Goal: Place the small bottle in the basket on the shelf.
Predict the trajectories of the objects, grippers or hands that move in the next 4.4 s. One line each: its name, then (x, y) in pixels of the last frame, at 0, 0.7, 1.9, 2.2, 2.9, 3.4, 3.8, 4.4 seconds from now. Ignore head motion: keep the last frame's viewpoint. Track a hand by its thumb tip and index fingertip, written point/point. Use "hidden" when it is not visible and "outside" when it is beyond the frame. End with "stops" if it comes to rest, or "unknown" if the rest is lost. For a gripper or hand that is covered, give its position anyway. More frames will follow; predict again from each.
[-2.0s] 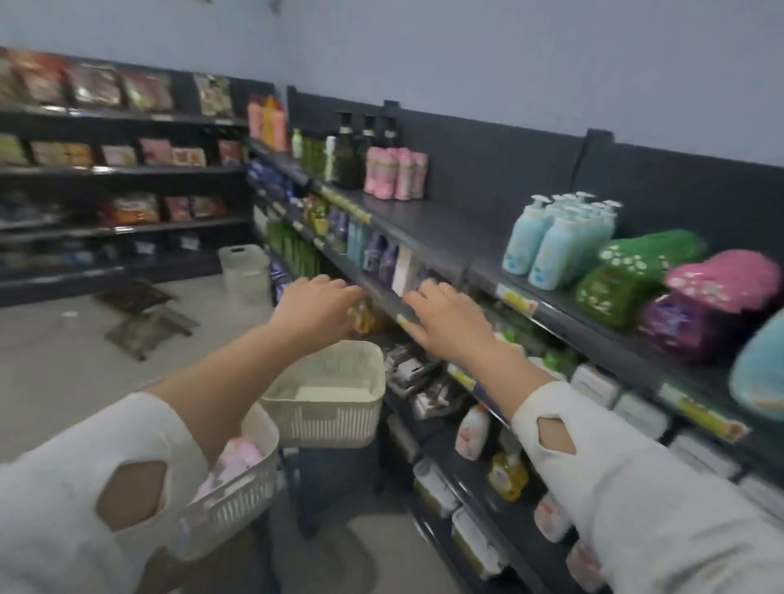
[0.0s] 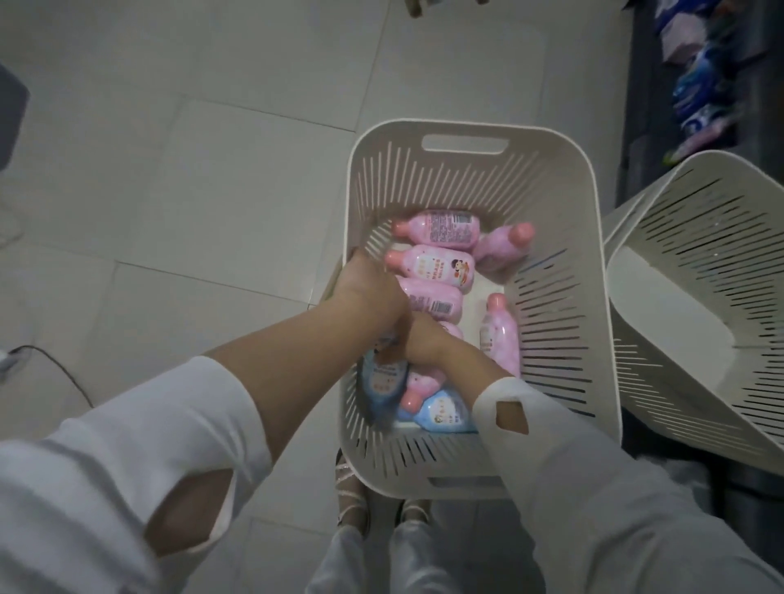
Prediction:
small blue bottle: (383, 375) (466, 317) (434, 314) (443, 295) hidden hidden hidden hidden
small blue bottle: (441, 413) (441, 413) (443, 414) (475, 378) hidden hidden hidden hidden
left hand: (380, 302)/(378, 287) (456, 328)/(434, 332) (427, 305)/(432, 285) (448, 275)/(458, 243) unknown
right hand: (375, 357)/(377, 325) (485, 308)/(488, 308) (452, 418)/(450, 395) (462, 376)/(474, 346) unknown

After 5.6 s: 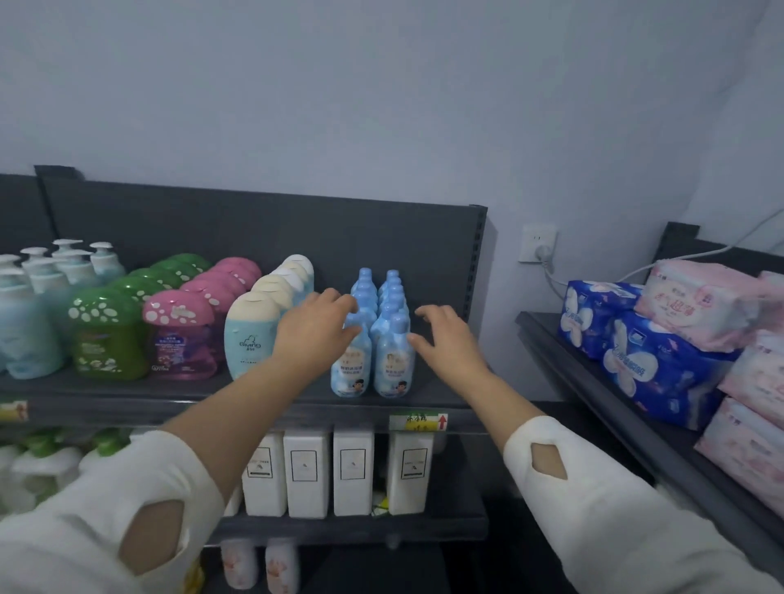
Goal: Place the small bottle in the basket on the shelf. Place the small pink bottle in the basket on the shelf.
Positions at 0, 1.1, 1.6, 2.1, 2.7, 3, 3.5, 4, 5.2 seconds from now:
right hand: (408, 332)/(416, 307) outside unknown

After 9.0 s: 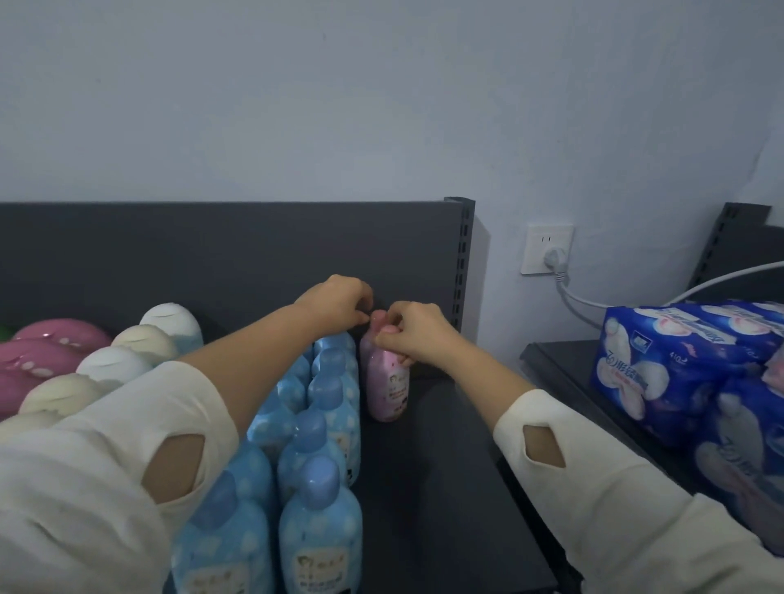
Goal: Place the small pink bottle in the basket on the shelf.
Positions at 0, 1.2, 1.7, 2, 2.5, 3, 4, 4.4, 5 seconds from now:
small pink bottle: (387, 378) (371, 385) stops
left hand: (365, 314)/(367, 308) outside unknown
right hand: (378, 337)/(388, 332) outside unknown

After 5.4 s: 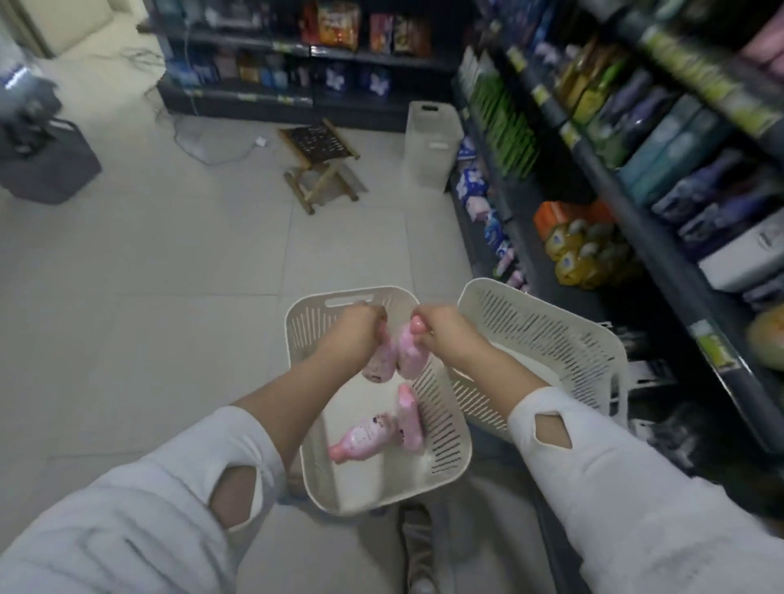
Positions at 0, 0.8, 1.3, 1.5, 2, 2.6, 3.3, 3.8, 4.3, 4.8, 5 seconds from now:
small pink bottle: (380, 355) outside hidden hidden hidden hidden hidden hidden hidden hidden hidden
small pink bottle: (412, 349) outside hidden hidden hidden hidden hidden hidden hidden hidden hidden
left hand: (379, 335)/(384, 333) outside unknown
right hand: (421, 335)/(417, 335) outside unknown

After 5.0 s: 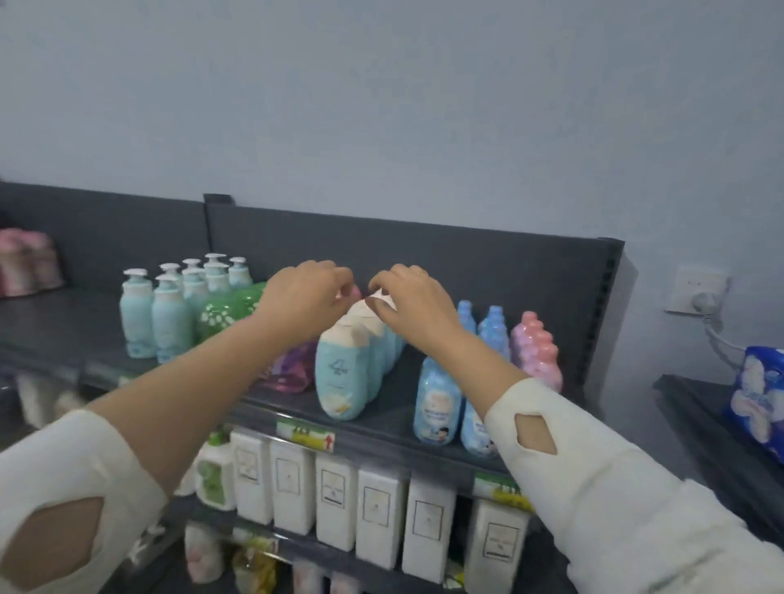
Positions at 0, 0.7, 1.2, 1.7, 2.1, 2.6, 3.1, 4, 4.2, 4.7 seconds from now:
left hand: (357, 286)/(349, 286) outside outside outside outside outside outside outside outside outside
right hand: (369, 293)/(372, 282) outside outside outside outside outside outside outside outside outside

